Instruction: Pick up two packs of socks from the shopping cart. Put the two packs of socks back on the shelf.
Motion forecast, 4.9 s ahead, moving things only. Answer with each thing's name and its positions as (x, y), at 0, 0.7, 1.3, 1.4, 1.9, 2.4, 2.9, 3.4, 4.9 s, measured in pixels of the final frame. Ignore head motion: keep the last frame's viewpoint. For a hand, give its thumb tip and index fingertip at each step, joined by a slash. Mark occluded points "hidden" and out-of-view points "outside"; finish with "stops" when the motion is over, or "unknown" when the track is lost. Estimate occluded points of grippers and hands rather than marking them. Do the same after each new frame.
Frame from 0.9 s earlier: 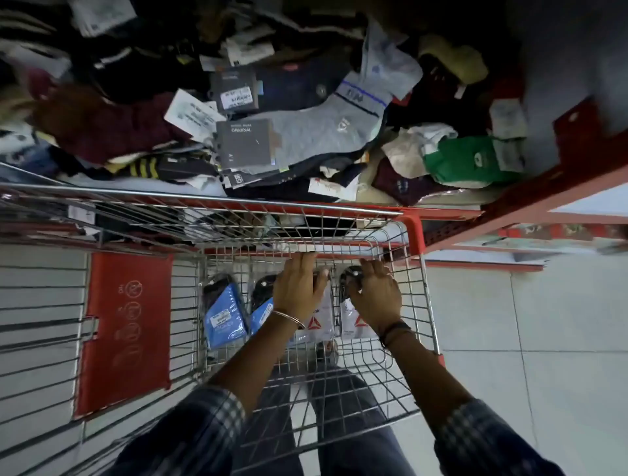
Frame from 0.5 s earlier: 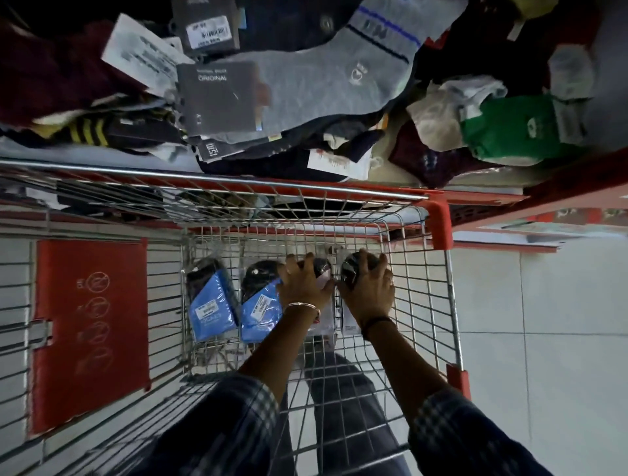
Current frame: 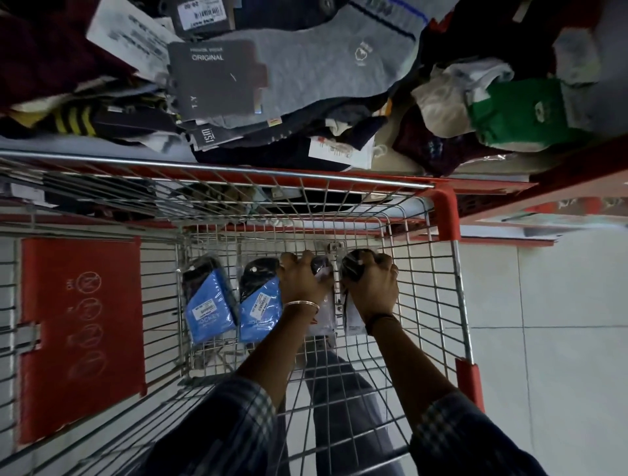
grey and black Reebok sock pack: (317, 293) (291, 282) hidden hidden hidden hidden hidden hidden hidden
grey and black Reebok sock pack: (361, 291) (380, 273) hidden hidden hidden hidden hidden hidden hidden
left hand: (328, 277)/(311, 258) (312, 273)/(279, 243) unknown
right hand: (346, 273)/(363, 257) (357, 259)/(391, 226) unknown

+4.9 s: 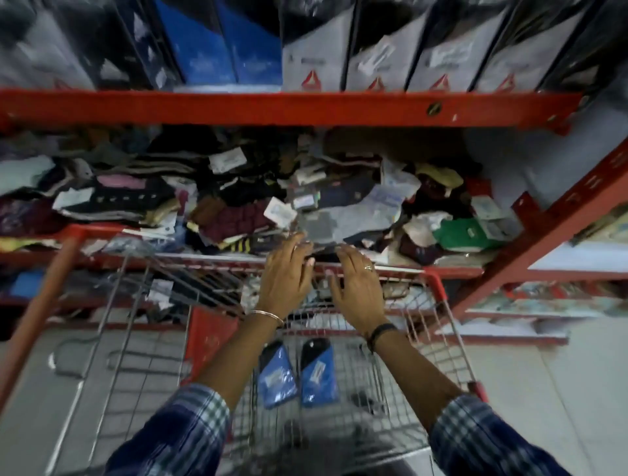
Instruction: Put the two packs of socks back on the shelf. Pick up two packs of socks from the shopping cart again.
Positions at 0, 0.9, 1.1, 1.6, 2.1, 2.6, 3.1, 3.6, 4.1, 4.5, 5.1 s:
blue and black Jockey sock pack: (277, 373) (279, 368) (279, 368) (274, 356) (253, 293) (157, 142) outside (155, 12) (170, 27) stops
blue and black Jockey sock pack: (317, 372) (312, 371) (315, 370) (322, 355) (318, 285) (269, 134) outside (236, 19) (241, 27) stops
left hand: (310, 258)/(310, 245) (289, 353)/(270, 340) (289, 354)/(273, 343) (289, 350)/(270, 331) (278, 286)/(251, 264) (205, 139)/(150, 112) outside (191, 15)/outside (201, 77)/(170, 20) (204, 70)/(179, 18) (324, 70)/(321, 6)
right hand: (332, 269)/(339, 252) (295, 372)/(316, 340) (301, 366)/(324, 342) (310, 351)/(327, 328) (304, 283)/(330, 258) (251, 140)/(298, 99) outside (200, 23)/outside (219, 79)/(238, 21) (223, 89)/(240, 39) (373, 74)/(386, 20)

